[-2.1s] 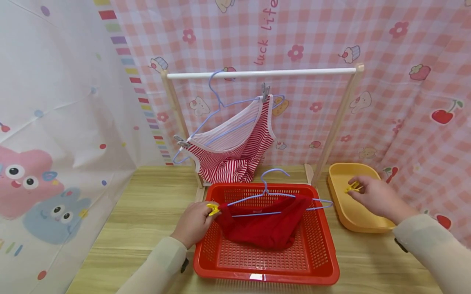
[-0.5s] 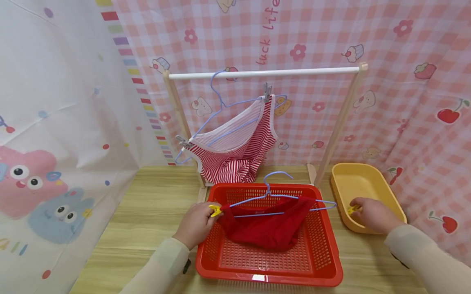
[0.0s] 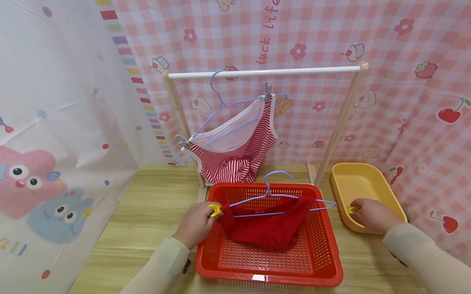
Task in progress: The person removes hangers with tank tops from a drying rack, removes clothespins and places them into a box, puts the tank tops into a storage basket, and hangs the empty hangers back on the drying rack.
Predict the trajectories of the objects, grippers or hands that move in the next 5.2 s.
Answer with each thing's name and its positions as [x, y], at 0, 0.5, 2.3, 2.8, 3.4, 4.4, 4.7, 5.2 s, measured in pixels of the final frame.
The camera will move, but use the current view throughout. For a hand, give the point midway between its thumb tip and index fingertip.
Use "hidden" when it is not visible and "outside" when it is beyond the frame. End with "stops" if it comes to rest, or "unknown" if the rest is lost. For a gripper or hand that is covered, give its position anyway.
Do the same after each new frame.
solid red garment: [266, 228] [266, 228] [266, 229] [267, 229] [267, 229] [255, 231] [238, 231] [256, 244]
right hand: [345, 208] [345, 209] [340, 199] [329, 189] [315, 189] [256, 217] [235, 223] [216, 212]

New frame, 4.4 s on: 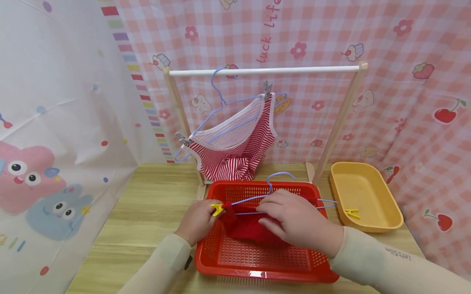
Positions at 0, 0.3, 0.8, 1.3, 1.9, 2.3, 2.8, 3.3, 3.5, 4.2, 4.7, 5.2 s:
solid red garment: [254, 229] [237, 228] [255, 242] stops
right hand: [255, 214] [234, 220] [216, 209] [217, 206] [217, 209] [217, 209] [222, 207] stops

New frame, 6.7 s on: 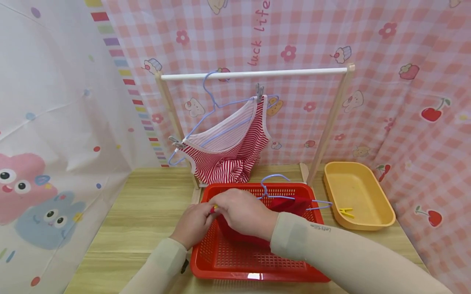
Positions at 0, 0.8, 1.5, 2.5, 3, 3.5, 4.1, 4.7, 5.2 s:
yellow clothespin: [216, 207] [226, 205] [245, 207] [288, 205] [314, 200] [340, 189] [354, 194] [361, 204] [358, 207]
solid red garment: [249, 240] [240, 236] [249, 235] [260, 229] stops
right hand: [213, 205] [221, 203] [238, 205] [280, 203] [304, 196] [325, 184] [344, 193] [352, 203] [352, 205]

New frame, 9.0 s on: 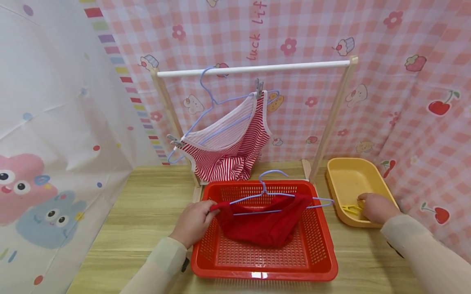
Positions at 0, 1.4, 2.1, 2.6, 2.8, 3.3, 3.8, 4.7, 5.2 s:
left hand: [220, 208] [221, 208] [221, 208] [221, 208] [220, 209] [219, 207] [218, 207] [213, 206] [209, 204]
right hand: [356, 202] [323, 178] [302, 185] [294, 192] stops

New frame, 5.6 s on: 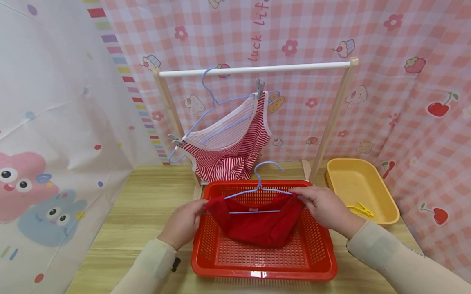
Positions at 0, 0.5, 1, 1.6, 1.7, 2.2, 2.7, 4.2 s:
blue wire hanger: [260, 193] [257, 192] [255, 191] [252, 190] [250, 189] [247, 188] [245, 187] [240, 185]
left hand: [208, 204] [207, 203] [205, 203] [202, 201] [201, 201] [199, 199] [196, 198] [191, 195]

